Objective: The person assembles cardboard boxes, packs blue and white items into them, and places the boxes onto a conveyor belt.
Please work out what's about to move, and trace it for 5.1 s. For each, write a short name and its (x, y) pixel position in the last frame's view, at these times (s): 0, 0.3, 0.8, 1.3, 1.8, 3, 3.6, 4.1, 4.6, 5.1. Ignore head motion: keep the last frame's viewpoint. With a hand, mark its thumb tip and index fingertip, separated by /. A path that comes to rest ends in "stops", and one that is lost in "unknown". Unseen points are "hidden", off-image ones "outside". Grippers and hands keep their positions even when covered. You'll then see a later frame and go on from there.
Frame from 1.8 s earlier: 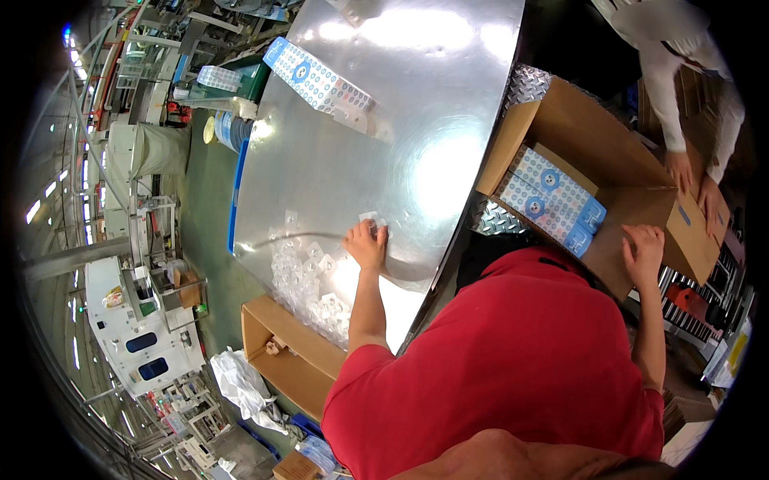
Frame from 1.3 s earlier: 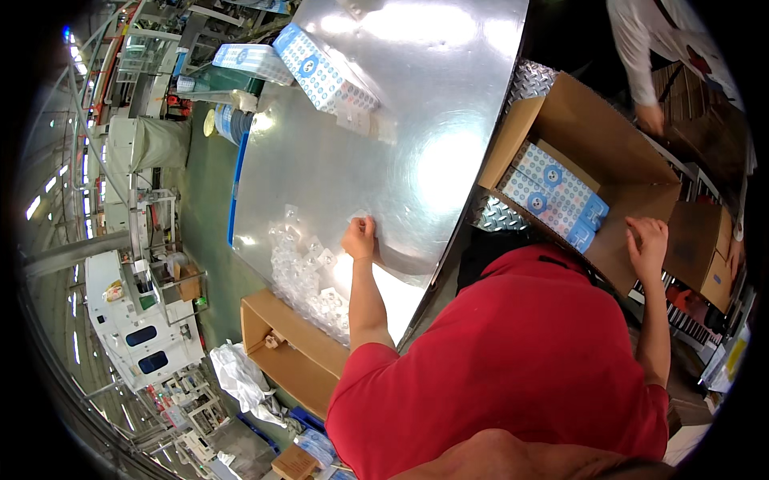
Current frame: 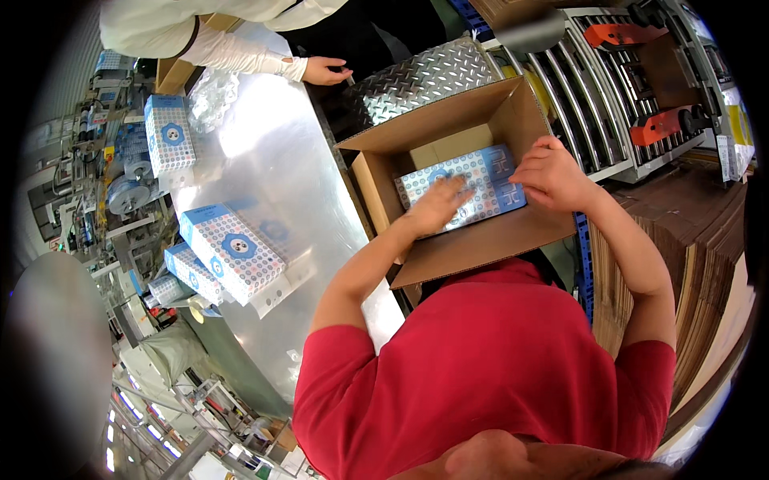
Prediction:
blue and white tissue pack: (232, 250) (235, 249) (287, 245) (329, 246) (345, 281) (446, 149) (432, 151) (432, 151) (432, 151) hidden
blue and white tissue pack: (195, 271) (195, 271) (195, 271) (217, 246) (293, 256) (474, 223) stops
blue and white tissue pack: (167, 288) (167, 288) (167, 288) (167, 288) (167, 288) (167, 288) (217, 266) (258, 257) (294, 274) (333, 324)
blue and white tissue pack: hidden hidden hidden (147, 334) (147, 334) (147, 334) (147, 334) (171, 272) (256, 274) (264, 311)
left hand: (457, 208)/(469, 194) (244, 244)/(209, 239) (309, 286)/(270, 265) (229, 263)/(204, 260) (306, 256)/(266, 227) (454, 198)/(451, 185) (236, 260)/(202, 240) (204, 227)/(195, 209) (295, 325)/(294, 329) (300, 279)/(265, 256)
right hand: (531, 190)/(520, 182) (521, 189)/(510, 181) (507, 187)/(478, 162) (346, 237)/(295, 252) (359, 279)/(324, 287) (458, 152)/(421, 159) (420, 173)/(403, 169) (316, 232)/(274, 212) (339, 250)/(295, 256) (428, 270)/(362, 222)

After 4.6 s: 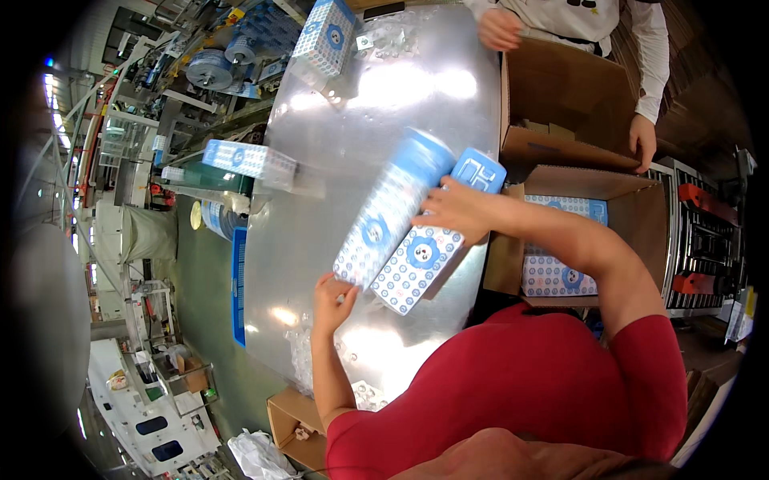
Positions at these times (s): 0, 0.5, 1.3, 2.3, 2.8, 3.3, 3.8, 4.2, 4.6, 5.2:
brown cardboard box: (583, 238) (583, 238) (583, 238) (622, 248) (627, 248) (634, 245) (637, 244) (714, 244) (743, 254) (741, 272)
blue and white tissue pack: (437, 234) (568, 296) (633, 215) (616, 212) hidden hidden hidden hidden hidden hidden
blue and white tissue pack: (390, 210) (409, 250) hidden (618, 281) (618, 281) hidden hidden hidden hidden hidden
left hand: (356, 287)/(351, 292) (398, 246)/(395, 201) (567, 249)/(585, 230) (547, 234)/(535, 208) (577, 297)/(594, 264) (597, 183)/(597, 170) (559, 231)/(541, 213) (650, 230)/(637, 206) (697, 216)/(688, 193) (496, 268)/(491, 262)
right hand: (461, 241)/(417, 221) (580, 288)/(581, 221) (640, 279)/(667, 231) (662, 238)/(675, 209) (617, 279)/(620, 247) (618, 263)/(657, 241) (633, 237)/(646, 238) (684, 226)/(697, 215) (696, 239)/(707, 230) (697, 392)/(713, 387)

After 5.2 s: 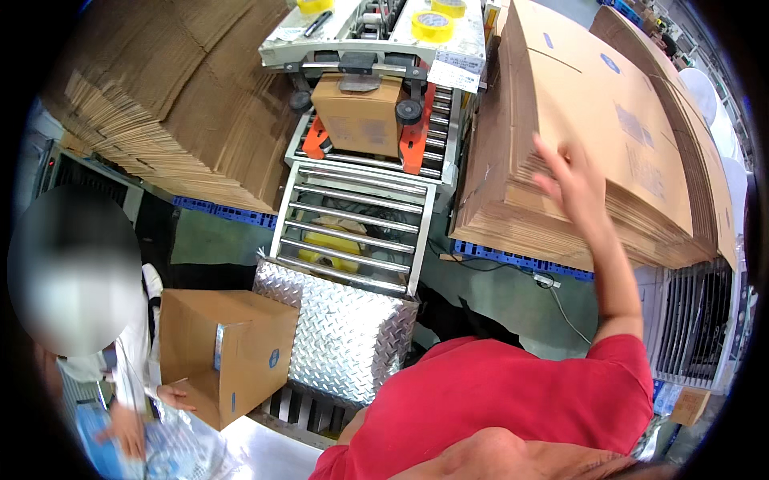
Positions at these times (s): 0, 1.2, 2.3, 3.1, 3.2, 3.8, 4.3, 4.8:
brown cardboard box: (595, 114) (319, 294) (293, 442) (326, 358) (333, 326) (301, 397) (316, 346) (311, 395)
left hand: (376, 383)/(371, 382) (356, 404)/(340, 393) (337, 465)/(325, 447) (307, 407)/(316, 389) (322, 395)/(332, 385) (402, 349)/(369, 328) (363, 386)/(351, 377) outside/(292, 479)
right hand: (538, 178)/(538, 141) (505, 220)/(503, 206) (366, 460)/(334, 470) (344, 289)/(325, 262) (364, 220)/(356, 203) (355, 319)/(316, 292) (344, 273)/(319, 259) (348, 329)/(326, 315)

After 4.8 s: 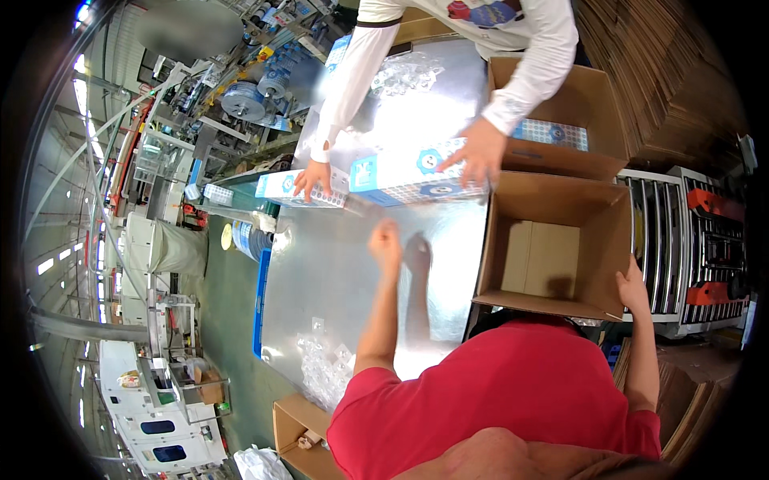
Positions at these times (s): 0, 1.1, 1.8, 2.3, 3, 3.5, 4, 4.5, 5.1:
brown cardboard box: (555, 246) (570, 237) (559, 247) (557, 246) (557, 247) (557, 248) (558, 245) (558, 238) (570, 259)
blue and white tissue pack: hidden hidden (216, 195) (216, 195) (216, 195) (308, 198) (364, 198) (429, 233) (441, 239)
blue and white tissue pack: hidden hidden hidden hidden hidden (209, 196) (209, 196) (209, 196) (314, 188)
left hand: (392, 228)/(392, 222) (373, 232)/(357, 226) (369, 234)/(356, 230) (368, 236)/(357, 230) unknown
right hand: (620, 274)/(626, 250) (645, 267)/(647, 240) (624, 274)/(632, 256) (620, 272)/(630, 255) (617, 272)/(629, 254) (620, 272)/(630, 255) (625, 272)/(631, 254) (624, 273)/(629, 252) (641, 267)/(658, 226)

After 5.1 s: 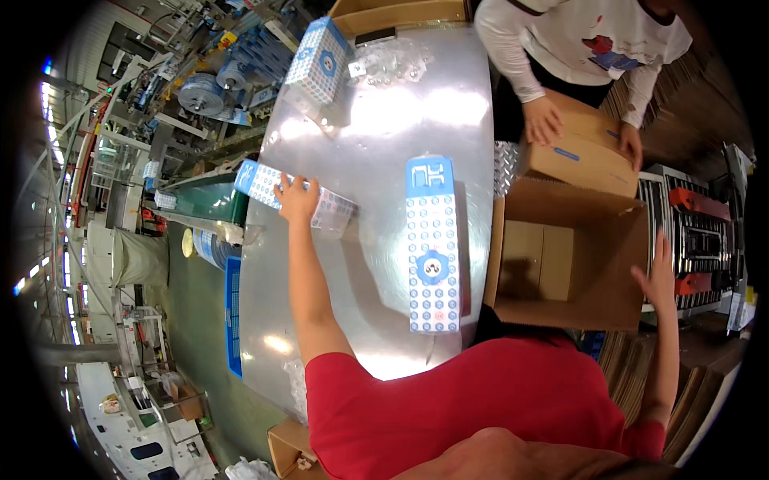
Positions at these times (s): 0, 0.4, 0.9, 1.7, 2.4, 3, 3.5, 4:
blue and white tissue pack: (433, 244) (423, 236) (481, 219) (568, 255) (539, 262) (554, 264) stops
blue and white tissue pack: (294, 196) (376, 260) (333, 312) (548, 298) (540, 293) stops
blue and white tissue pack: hidden (175, 244) (175, 244) (175, 244) (322, 199) (437, 257) (444, 285) (455, 276)
blue and white tissue pack: hidden hidden hidden hidden (212, 195) (212, 195) (261, 193) (387, 226)
left hand: (315, 183)/(304, 179) (375, 309)/(372, 305) (367, 265)/(349, 228) (520, 314)/(518, 298) (298, 195)/(278, 184) (428, 287)/(430, 266) (288, 190)/(273, 183) (369, 283)/(362, 281)
right hand: (641, 270)/(659, 232) (429, 247)/(396, 248) (593, 286)/(579, 201) (603, 281)/(603, 241) (542, 287)/(522, 265) (488, 241)/(455, 231) (459, 281)/(417, 260) (457, 278)/(420, 256)

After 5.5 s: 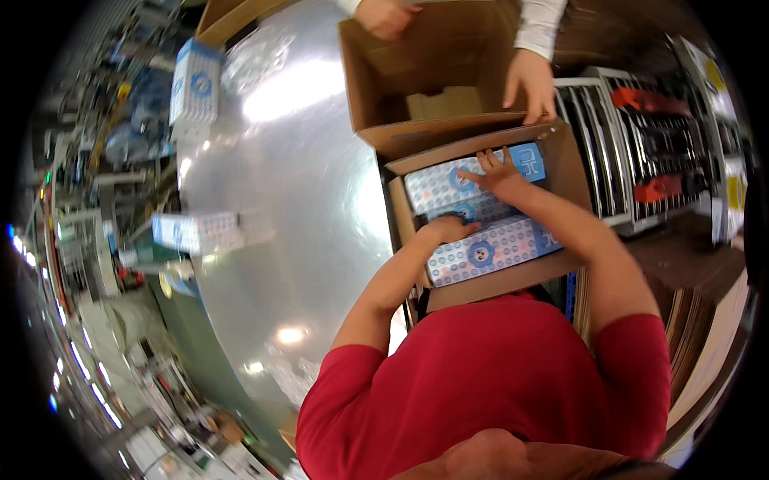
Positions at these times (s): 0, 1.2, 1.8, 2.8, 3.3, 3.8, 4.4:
blue and white tissue pack: (493, 248) (501, 224) (494, 234) (492, 246) (492, 246) (485, 244) (485, 244)
small clear plastic packets: hidden (333, 318) (321, 297) (445, 180) (442, 211) hidden hidden
left hand: (477, 230)/(466, 216) (350, 313)/(326, 318) (339, 289)/(330, 289) (452, 193)/(452, 192) (444, 217)/(443, 212) (398, 272)/(398, 266) (365, 296)/(364, 289)
right hand: (483, 181)/(461, 169) (502, 196)/(493, 181) (506, 205)/(493, 187) (545, 252)/(545, 232) (545, 259)/(543, 238) (450, 208)/(440, 205) (462, 201)/(450, 186)

